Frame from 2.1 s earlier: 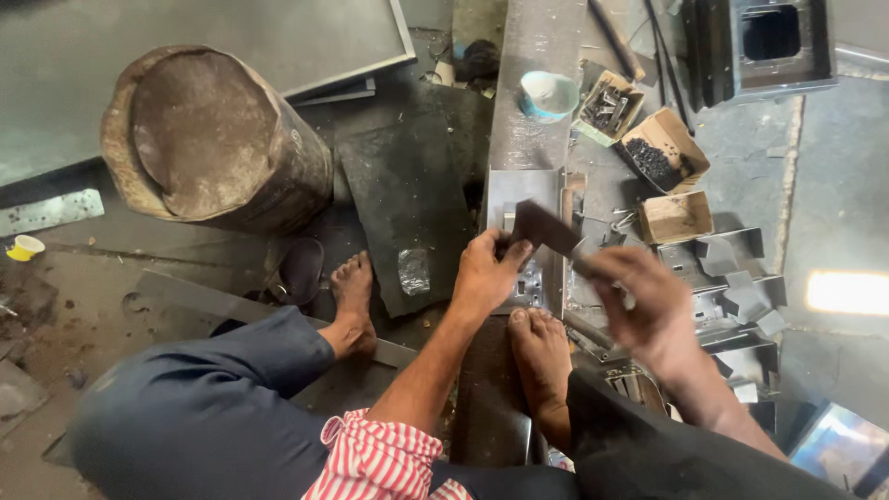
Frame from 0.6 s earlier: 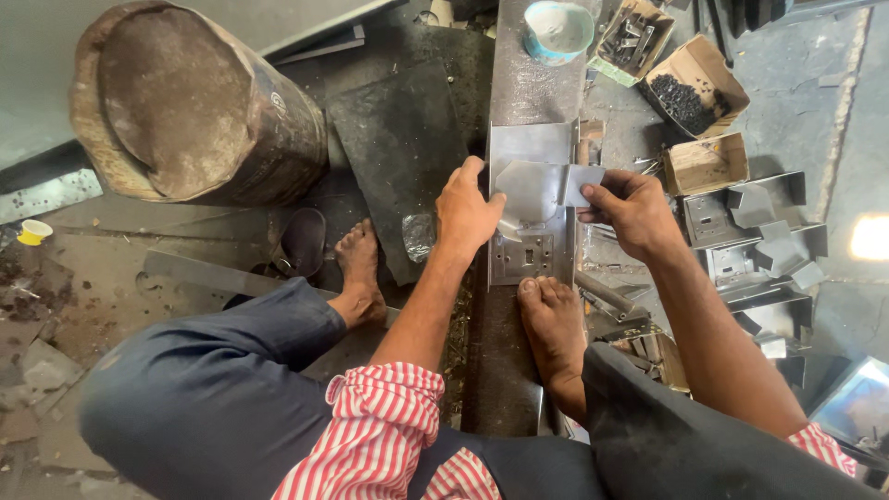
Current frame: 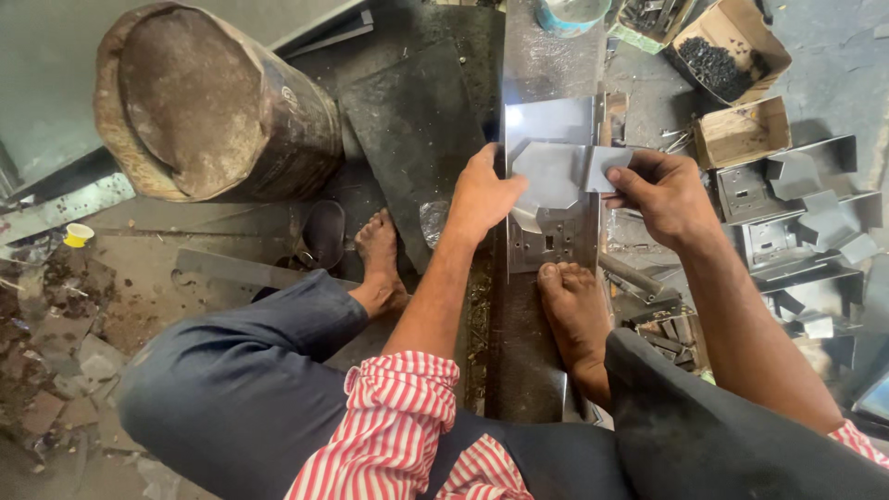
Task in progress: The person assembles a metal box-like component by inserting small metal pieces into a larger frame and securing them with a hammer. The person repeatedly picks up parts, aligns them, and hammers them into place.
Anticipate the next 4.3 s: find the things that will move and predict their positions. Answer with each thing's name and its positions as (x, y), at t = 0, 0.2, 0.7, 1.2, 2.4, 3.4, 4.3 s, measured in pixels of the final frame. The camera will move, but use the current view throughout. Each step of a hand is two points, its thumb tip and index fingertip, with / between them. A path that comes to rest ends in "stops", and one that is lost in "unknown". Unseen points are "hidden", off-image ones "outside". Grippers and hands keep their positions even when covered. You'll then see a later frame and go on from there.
steel channel frame with holes: (550, 187) (549, 187) (549, 186) (548, 186) (493, 171) (435, 223) (458, 236)
octagonal metal plate with bent tabs: (550, 175) (549, 176) (548, 176) (546, 178) (500, 154) (330, 141) (364, 142)
small metal pin: hidden hidden hidden hidden hidden (542, 146) (514, 193)
left hand: (520, 177)/(514, 154) (535, 179)/(519, 148) (538, 182)/(519, 150) (537, 183)/(522, 150) (481, 156)/(453, 130) (429, 164)/(484, 146) (476, 228)/(541, 198)
right hand: (612, 172)/(606, 171) (611, 174)/(605, 171) (608, 171)/(602, 170) (608, 171)/(601, 165) outside (581, 155)/(571, 136) (531, 219)/(519, 210)

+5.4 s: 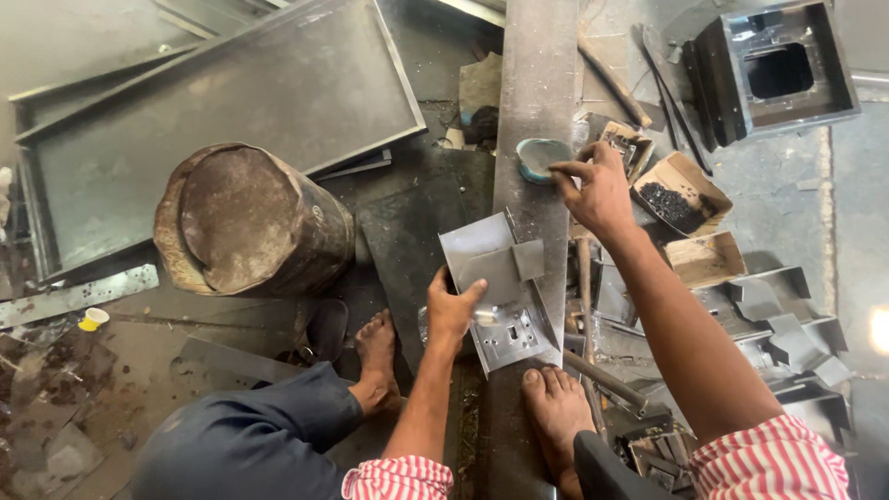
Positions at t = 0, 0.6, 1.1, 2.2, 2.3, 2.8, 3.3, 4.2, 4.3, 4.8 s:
steel channel frame with holes: (499, 292) (513, 292) (507, 288) (509, 299) (504, 306) (505, 326) (503, 252) outside stops
octagonal metal plate with bent tabs: (492, 275) (511, 278) (508, 270) (505, 290) (505, 290) (505, 290) (475, 286) (432, 279) (430, 283) (523, 289)
left hand: (483, 281)/(459, 264) (498, 273)/(477, 261) (485, 261)/(488, 256) (455, 288)/(496, 292) (451, 295)/(488, 301) (496, 278)/(477, 254) (570, 263)/(564, 241) (395, 271)/(401, 266) (396, 283)/(401, 278) (476, 287)/(474, 270)
right hand: (557, 177)/(554, 165) (578, 163)/(610, 134) (582, 309)/(583, 311) (606, 173)/(607, 167) (596, 164)/(599, 157) (533, 151)/(530, 148) (591, 268)/(586, 267) outside outside (564, 337)/(557, 321)

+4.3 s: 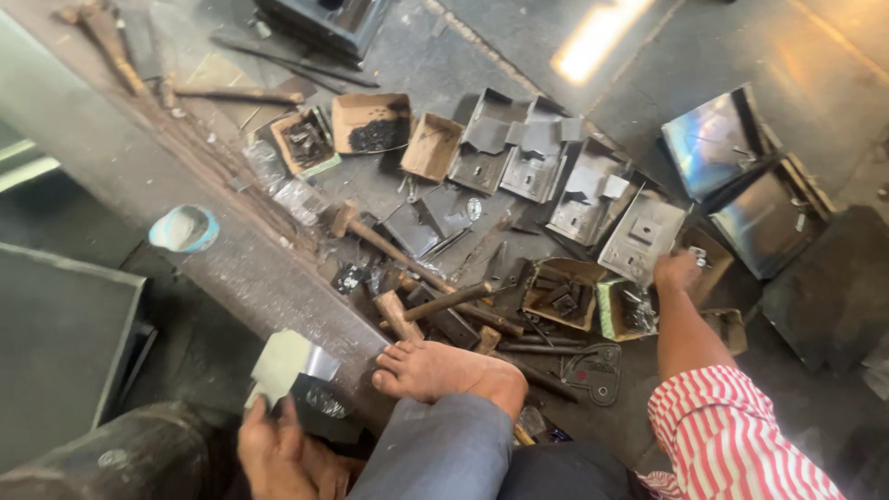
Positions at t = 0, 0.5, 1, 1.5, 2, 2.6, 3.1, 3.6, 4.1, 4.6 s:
octagonal metal plate with bent tabs: (285, 365) (309, 319) (305, 320) (310, 337) (322, 330) (322, 330) (322, 330) (322, 330) (306, 380) (294, 407)
heavy hammer with thick wooden handle: (432, 306) (432, 306) (432, 306) (432, 306) (432, 306) (432, 306) (452, 297) (466, 290) (460, 270) (469, 253)
short steel punch: hidden hidden hidden hidden hidden hidden (428, 288) (266, 387) (263, 381) (270, 351)
left hand: (257, 399)/(262, 386) (292, 348)/(278, 336) (285, 352)/(266, 343) (293, 354)/(280, 339) (291, 371)/(276, 369) (276, 386)/(258, 383) (406, 298)/(393, 284) (278, 372)/(260, 373) (278, 375)/(264, 362) (294, 360)/(267, 339)
right hand: (662, 244)/(675, 250) (366, 323)/(361, 310) (349, 324)/(365, 322) (523, 235)/(530, 230) (528, 312)/(517, 299) (406, 364)/(387, 354) (463, 287)/(463, 284) (495, 322)/(495, 298) (504, 298)/(518, 278) (488, 337)/(498, 328)

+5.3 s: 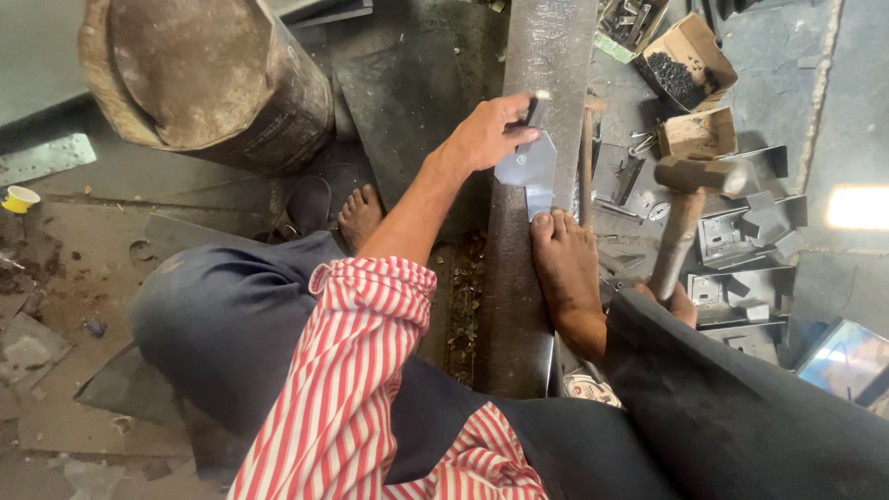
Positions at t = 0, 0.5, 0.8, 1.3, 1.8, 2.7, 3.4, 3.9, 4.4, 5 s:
heavy hammer with thick wooden handle: (682, 219) (718, 159) (811, 269) (871, 303) (856, 339) (628, 147) (610, 127) (838, 207) (886, 260) (676, 109)
short steel punch: (532, 111) (544, 121) (541, 137) (542, 134) (538, 128) (531, 138) (520, 136) (523, 128) (517, 131) (496, 107)
left hand: (536, 134)/(536, 113) (539, 143)/(540, 125) (543, 150)/(547, 136) (537, 146)/(542, 120) (533, 147)/(534, 124) (534, 149)/(534, 112) (533, 151)/(523, 116) (537, 149)/(521, 119) (535, 143)/(515, 118) (517, 113)/(500, 111)
right hand: (551, 237)/(550, 221) (620, 249)/(623, 238) (554, 234)/(556, 221) (546, 238)/(547, 227) (586, 244)/(598, 232) (581, 208)/(588, 198) (624, 209)/(627, 214) (557, 218)/(558, 206) (550, 229)/(549, 219) (669, 224)/(676, 225)

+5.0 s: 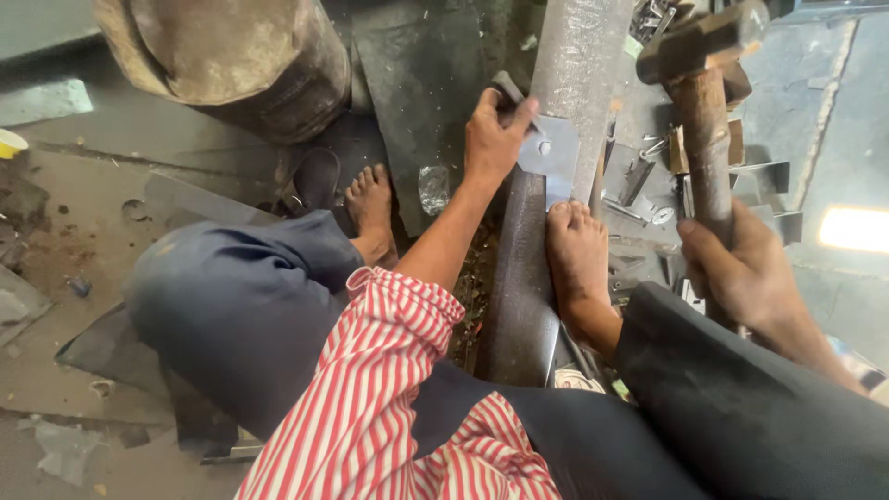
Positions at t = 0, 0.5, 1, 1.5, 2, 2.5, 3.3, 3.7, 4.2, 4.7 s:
heavy hammer with thick wooden handle: (704, 114) (708, 114) (611, 153) (617, 162) (720, 130) hidden hidden (733, 148) (658, 169) (604, 185)
short steel punch: (514, 97) (533, 114) (533, 129) (544, 147) (548, 104) (560, 106) (572, 109) (564, 122) (565, 134) (523, 72)
left hand: (536, 105)/(518, 101) (555, 130)/(538, 114) (549, 138)/(538, 110) (560, 136)/(547, 115) (567, 117)/(555, 104) (572, 131)/(563, 98) (573, 135)/(580, 95) (567, 144)/(571, 111) (567, 153)/(581, 118) (539, 84)/(540, 65)
right hand: (684, 231)/(690, 233) (673, 222)/(676, 235) (599, 214)/(597, 205) (629, 233)/(638, 233) (708, 243)/(707, 251) (560, 227)/(561, 217) (568, 225)/(571, 215) (682, 236)/(686, 262) (560, 217)/(559, 207) (625, 254)/(637, 245)

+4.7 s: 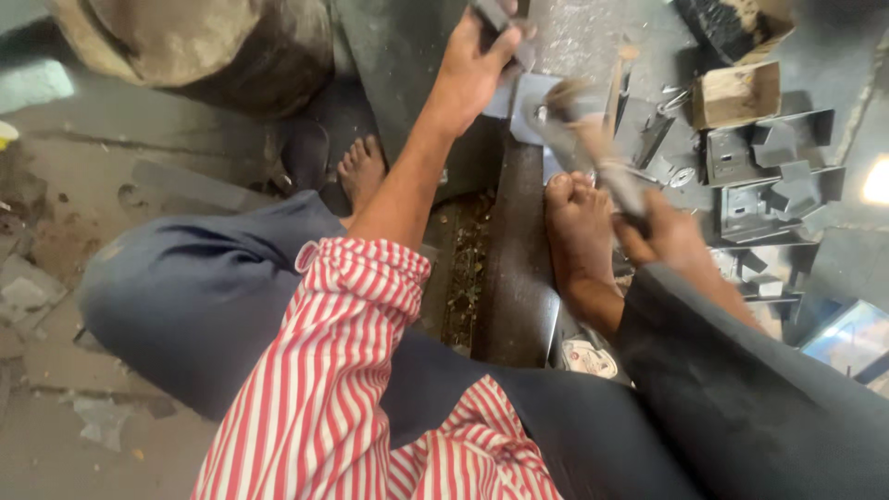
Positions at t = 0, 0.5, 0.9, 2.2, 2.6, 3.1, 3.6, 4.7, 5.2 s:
octagonal metal plate with bent tabs: (539, 110) (539, 110) (539, 110) (539, 110) (539, 110) (562, 65) (584, 115) (573, 116) (581, 118)
heavy hammer with thick wooden handle: (597, 150) (692, 114) (846, 254) hidden (709, 123) (703, 141) (679, 128) (619, 146) (643, 151)
short steel punch: (500, 26) (550, 68) (561, 72) (564, 97) (517, 41) outside (521, 106) stops
left hand: (518, 40)/(520, 16) (559, 92)/(548, 64) (563, 100)/(560, 63) (564, 111)/(580, 75) (535, 58)/(520, 47) (564, 18)/(545, 36) (552, 118)/(531, 107) (546, 118)/(533, 109) (545, 124)/(528, 113)
right hand: (621, 226)/(635, 215) (671, 209)/(676, 218) (581, 188)/(588, 178) (557, 201)/(556, 189) (693, 228)/(697, 244) (676, 238)/(677, 254) (662, 208)/(666, 208) (614, 211)/(630, 197) (627, 200)/(635, 191)

